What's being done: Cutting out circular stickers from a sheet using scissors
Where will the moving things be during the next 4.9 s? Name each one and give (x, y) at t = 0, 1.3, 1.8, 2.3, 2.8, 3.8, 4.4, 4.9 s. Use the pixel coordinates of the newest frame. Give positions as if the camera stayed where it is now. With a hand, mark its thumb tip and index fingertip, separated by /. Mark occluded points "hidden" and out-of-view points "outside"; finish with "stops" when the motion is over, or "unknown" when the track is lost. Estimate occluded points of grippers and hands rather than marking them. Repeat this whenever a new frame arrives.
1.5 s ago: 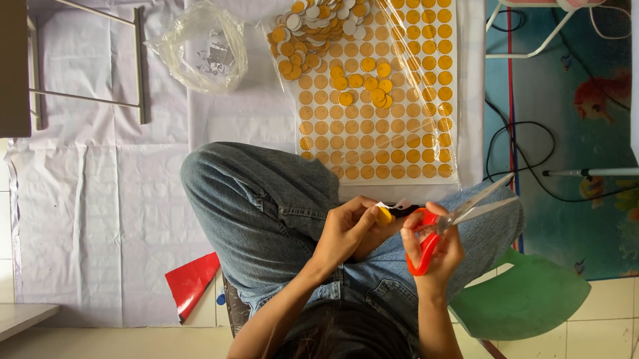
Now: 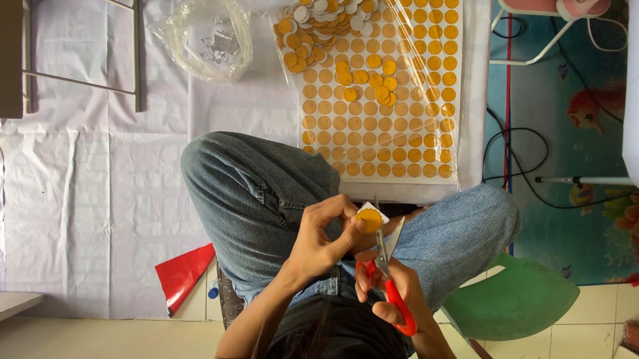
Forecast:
red-handled scissors: (384, 269) (392, 277) (392, 278) (392, 277) (393, 277) (397, 274) (400, 275) (403, 276)
yellow round sticker on white backing: (369, 219) (375, 248) (374, 250) (374, 251) (375, 251) (380, 250) (383, 254) (388, 257)
left hand: (362, 218)/(353, 230) (368, 247)/(362, 261) (368, 247)/(359, 261) (368, 248)/(364, 261) (369, 248)/(365, 260) (374, 248)/(370, 260) (380, 253)/(378, 264) (383, 256)/(380, 267)
right hand: (376, 306)/(359, 263) (382, 316)/(368, 275) (384, 319)/(373, 283) (381, 315)/(374, 291) (379, 314)/(375, 285) (377, 310)/(379, 288) (379, 307)/(386, 289) (378, 304)/(385, 290)

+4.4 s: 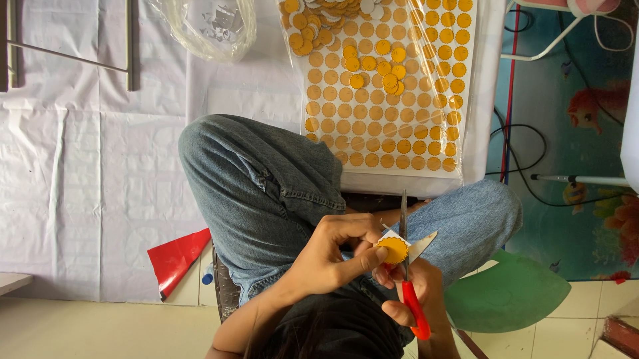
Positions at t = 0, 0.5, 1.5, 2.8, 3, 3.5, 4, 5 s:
yellow round sticker on white backing: (392, 249) (397, 253) (386, 239) (385, 239) (384, 239) (388, 241) (389, 245) (391, 250)
left hand: (390, 249)/(387, 260) (392, 252)/(389, 262) (364, 236)/(373, 237) (391, 247)/(366, 263) (392, 248)/(362, 263) (378, 235)/(371, 243) (380, 238)/(365, 255) (383, 242)/(371, 254)
right hand: (384, 302)/(390, 283) (383, 299)/(388, 285) (377, 296)/(381, 285) (376, 307)/(381, 284) (376, 306)/(382, 285) (381, 306)/(380, 276) (381, 309)/(383, 283) (386, 320)/(385, 282)

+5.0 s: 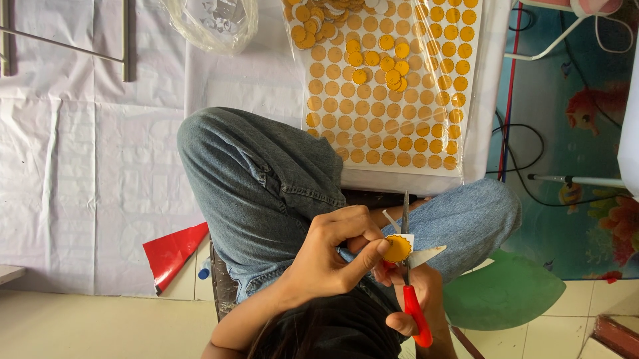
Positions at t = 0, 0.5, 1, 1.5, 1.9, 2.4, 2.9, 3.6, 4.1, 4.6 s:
yellow round sticker on white backing: (397, 248) (405, 252) (404, 254) (412, 256) (413, 255) (399, 239) stops
left hand: (389, 240)/(377, 252) (394, 246)/(386, 264) (395, 250)/(386, 266) (403, 254)/(395, 268) (405, 254)/(396, 267) (387, 231)/(384, 239) stops
right hand: (389, 318)/(387, 280) (393, 316)/(392, 289) (393, 315)/(394, 292) (390, 308)/(401, 289) (387, 303)/(405, 279) (384, 303)/(383, 273) (388, 304)/(392, 282) (389, 308)/(384, 273) (391, 310)/(387, 281) (391, 309)/(384, 271)

